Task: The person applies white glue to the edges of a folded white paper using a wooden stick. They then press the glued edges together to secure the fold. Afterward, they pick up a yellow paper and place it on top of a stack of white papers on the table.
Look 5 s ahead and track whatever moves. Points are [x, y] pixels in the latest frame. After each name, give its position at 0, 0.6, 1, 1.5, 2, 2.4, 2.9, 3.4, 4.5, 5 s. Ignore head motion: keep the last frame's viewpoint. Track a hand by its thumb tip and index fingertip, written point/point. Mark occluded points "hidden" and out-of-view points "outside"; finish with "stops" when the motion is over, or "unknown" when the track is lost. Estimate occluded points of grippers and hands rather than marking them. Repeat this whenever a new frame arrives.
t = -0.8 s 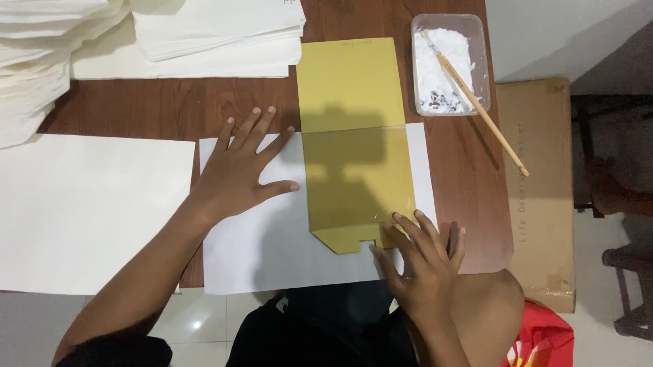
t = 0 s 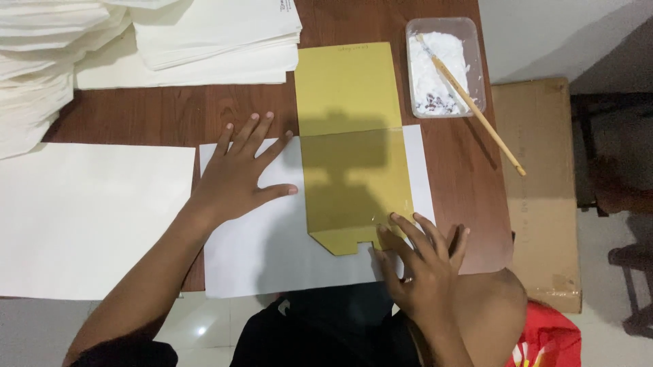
white paper sheet: [296, 215] [296, 215] [296, 215] [310, 217] [301, 220] [301, 218] [298, 212] stops
left hand: [296, 189]/[289, 133] [274, 177]/[276, 120] [282, 195]/[283, 148] [287, 199]/[295, 140] [282, 204]/[289, 137] [281, 197]/[296, 150] [283, 195]/[294, 139] [282, 203]/[290, 138] stops
right hand: [378, 250]/[380, 235] [379, 255]/[389, 238] [378, 249]/[426, 218] [384, 255]/[430, 218] [379, 257]/[419, 219] [397, 255]/[407, 219] [385, 255]/[371, 223] [385, 254]/[372, 225] [391, 260]/[366, 226] [388, 261]/[363, 227]

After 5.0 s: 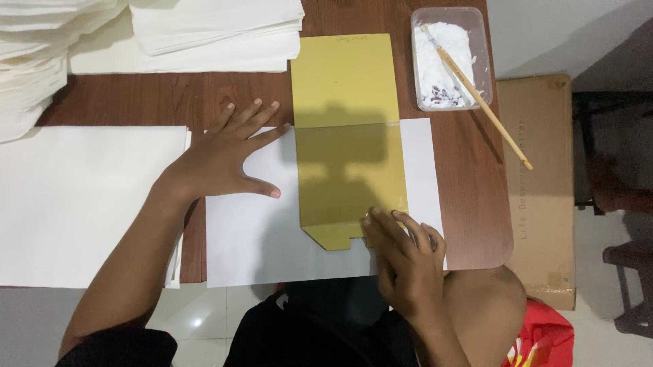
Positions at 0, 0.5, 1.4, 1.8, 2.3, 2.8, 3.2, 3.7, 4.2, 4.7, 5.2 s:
yellow cardboard template: [347, 139] [347, 139] [362, 151] stops
white paper sheet: [292, 206] [292, 206] [292, 206] [292, 206] [292, 211] [283, 209] [357, 199] [361, 192] [357, 195] [356, 199] [355, 201]
left hand: [280, 196]/[288, 126] [281, 195]/[289, 127] [226, 219]/[209, 195] [260, 319]/[240, 333] [226, 275]/[227, 323] [292, 279]/[287, 292] [395, 274]/[376, 284] [386, 265]/[376, 270] [381, 272]/[376, 270] [310, 176]/[312, 132] [310, 182]/[309, 132]
right hand: [388, 255]/[363, 221] [387, 250]/[362, 222] [380, 251]/[367, 227] [373, 254]/[366, 233] [366, 253]/[365, 235] [356, 251]/[361, 227] [411, 239]/[399, 217] [421, 239]/[404, 215] [403, 249]/[383, 225] [397, 246]/[382, 227] [369, 244]/[363, 218]

